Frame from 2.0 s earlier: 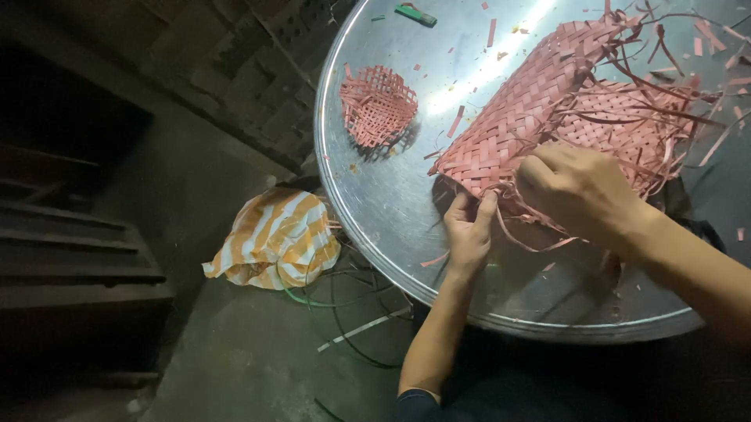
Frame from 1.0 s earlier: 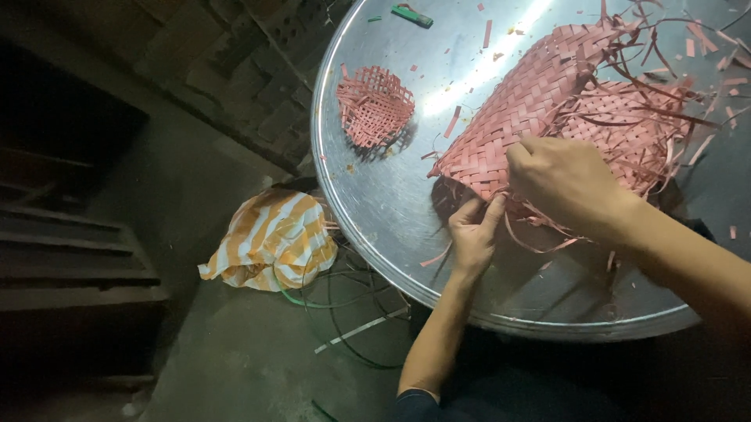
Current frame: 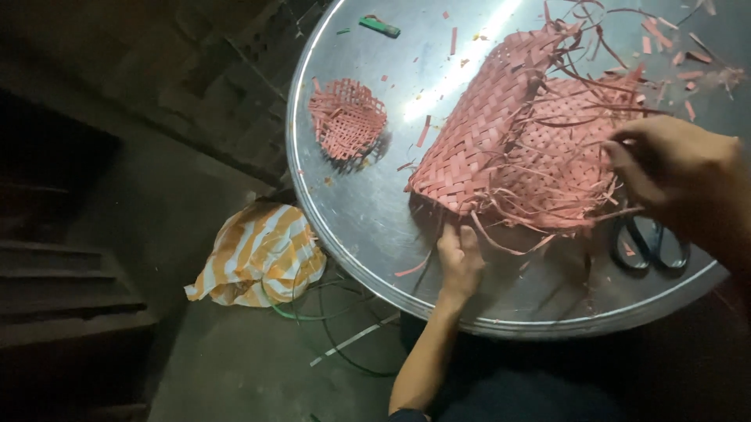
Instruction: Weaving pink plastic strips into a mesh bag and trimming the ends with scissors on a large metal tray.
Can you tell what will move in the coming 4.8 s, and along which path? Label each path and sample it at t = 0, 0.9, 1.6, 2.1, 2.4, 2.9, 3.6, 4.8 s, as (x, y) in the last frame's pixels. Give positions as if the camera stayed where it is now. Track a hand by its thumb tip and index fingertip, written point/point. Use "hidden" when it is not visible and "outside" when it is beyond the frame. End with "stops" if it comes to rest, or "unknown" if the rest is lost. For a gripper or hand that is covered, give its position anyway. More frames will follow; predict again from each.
large pink woven mesh bag: (528, 135) (538, 133) (513, 134) (509, 139) (507, 138) (514, 140) (531, 147) (546, 157)
long pink plastic strip: (610, 143) (677, 332) (595, 244) (544, 217) (542, 215) (538, 215) (564, 219) (526, 256)
left hand: (466, 226)/(467, 201) (580, 247)/(565, 204) (519, 217)/(525, 209) (517, 219)/(524, 215) (522, 218)/(528, 210) (525, 227)/(530, 223) (542, 214)/(548, 214) (517, 259)/(530, 245)
right hand: (605, 152)/(609, 136) (676, 259)/(674, 250) (601, 267)/(603, 238) (548, 228)/(548, 225) (542, 225)/(543, 219) (541, 226)/(542, 218) (574, 231)/(575, 220) (583, 233)/(583, 220)

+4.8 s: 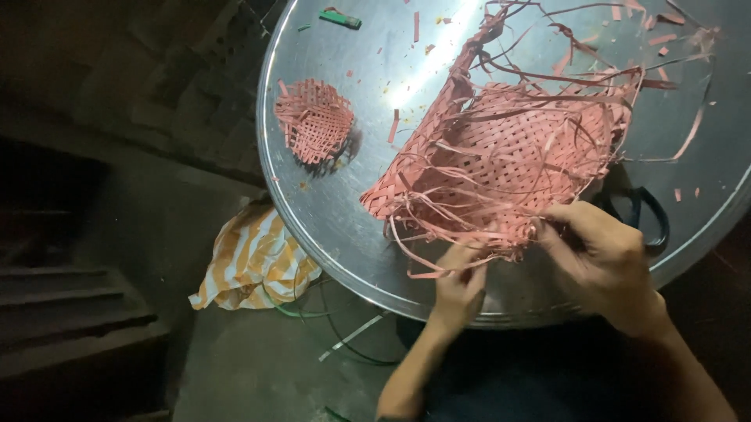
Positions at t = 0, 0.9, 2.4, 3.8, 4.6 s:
large pink woven mesh bag: (499, 152) (507, 149) (508, 151) (505, 155) (490, 172)
long pink plastic strip: (487, 256) (549, 226) (566, 227) (552, 250) (516, 257)
left hand: (481, 257)/(493, 242) (550, 233)/(550, 222) (552, 234)/(554, 234) (568, 272)/(536, 286) (442, 244)/(419, 280)
right hand: (537, 230)/(537, 216) (552, 244)/(558, 225) (565, 252)/(566, 228) (570, 257)/(564, 246) (560, 265)/(564, 262)

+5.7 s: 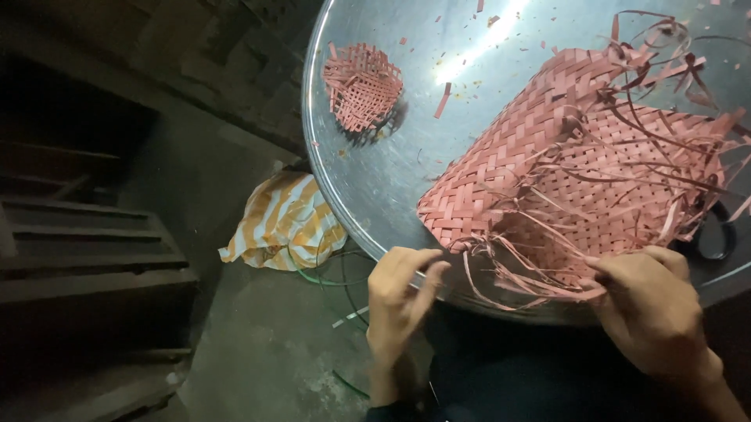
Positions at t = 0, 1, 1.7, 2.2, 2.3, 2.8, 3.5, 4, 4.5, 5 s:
large pink woven mesh bag: (575, 170) (579, 160) (560, 148) (556, 148) (556, 148) (555, 148) (555, 145) (562, 151) (559, 151) (553, 150)
left hand: (445, 266)/(438, 253) (493, 236)/(488, 209) (501, 241)/(493, 217) (503, 240)/(493, 216) (503, 240)/(498, 219) (509, 242)/(509, 231) (495, 247)/(492, 214) (501, 240)/(498, 211) (468, 231)/(467, 214) (465, 231)/(462, 217)
right hand: (593, 283)/(594, 264) (551, 253)/(550, 230) (551, 259)/(551, 238) (539, 245)/(542, 239) (531, 252)/(538, 237) (527, 247)/(526, 230) (539, 239)/(527, 218) (557, 243)/(555, 223) (555, 237)/(549, 221) (557, 239)/(558, 222)

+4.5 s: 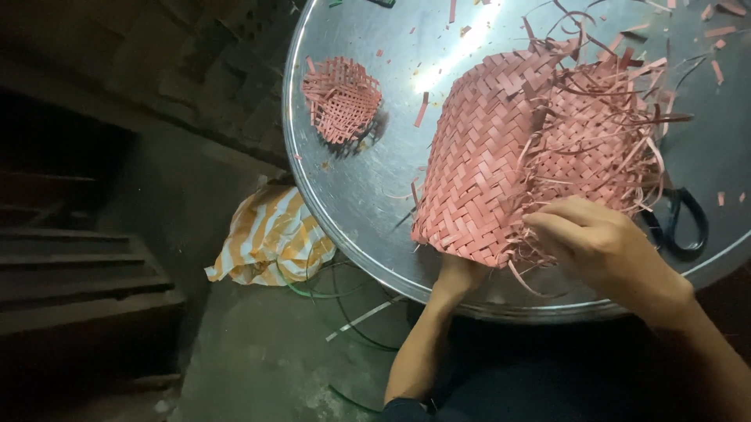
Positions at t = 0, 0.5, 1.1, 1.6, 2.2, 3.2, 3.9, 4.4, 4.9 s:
left hand: (454, 235)/(451, 218) (451, 235)/(447, 221) (453, 239)/(448, 229) (453, 246)/(447, 238) (452, 254)/(445, 249) (485, 287)/(470, 285) (521, 242)/(531, 222) (536, 225)/(522, 223) (532, 219)/(527, 209)
right hand: (535, 238)/(528, 223) (536, 239)/(536, 223) (530, 232)/(521, 216) (533, 235)/(521, 220) (534, 226)/(518, 220) (534, 228)/(537, 229) (531, 235)/(532, 219) (552, 234)/(557, 227) (542, 228)/(537, 210)

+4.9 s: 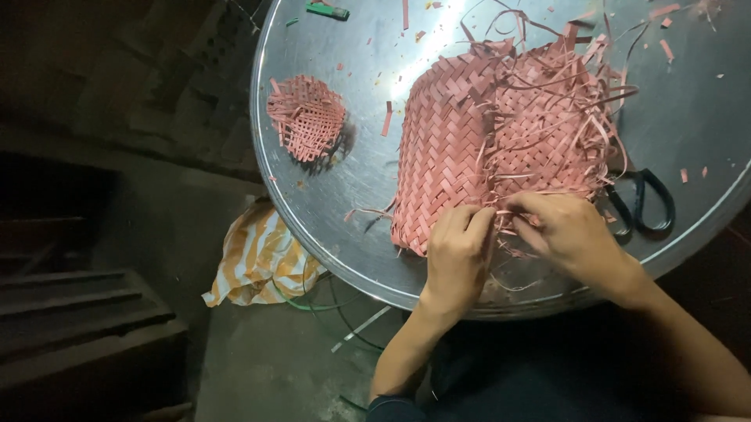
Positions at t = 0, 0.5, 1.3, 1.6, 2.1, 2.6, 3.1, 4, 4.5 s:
left hand: (497, 219)/(491, 209) (492, 224)/(497, 220) (494, 225)/(499, 211) (496, 225)/(494, 214) (491, 224)/(486, 217) (493, 232)/(493, 214) (494, 223)/(489, 210) (496, 225)/(491, 226) (485, 231)/(469, 237)

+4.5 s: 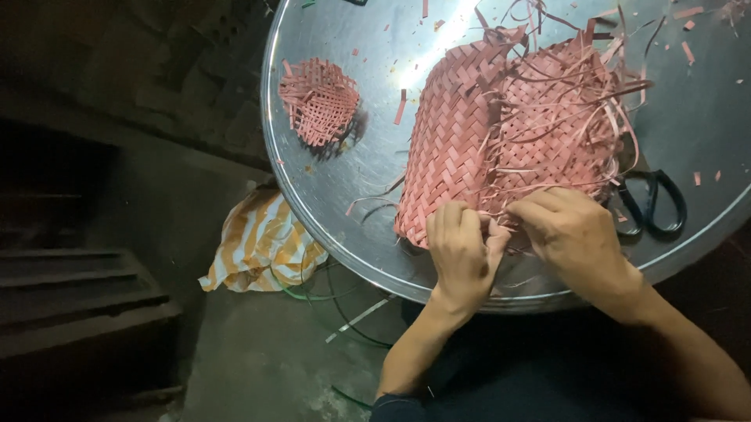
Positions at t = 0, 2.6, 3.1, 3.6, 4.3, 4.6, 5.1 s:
large pink woven mesh bag: (500, 138) (486, 166) (469, 157) (463, 168) (471, 168) (467, 168) (496, 166)
left hand: (497, 222)/(480, 227) (406, 213)/(411, 193) (451, 224)/(410, 191) (433, 244)/(405, 220) (402, 251)/(391, 229) (397, 250)/(399, 228) (404, 283)/(390, 229)

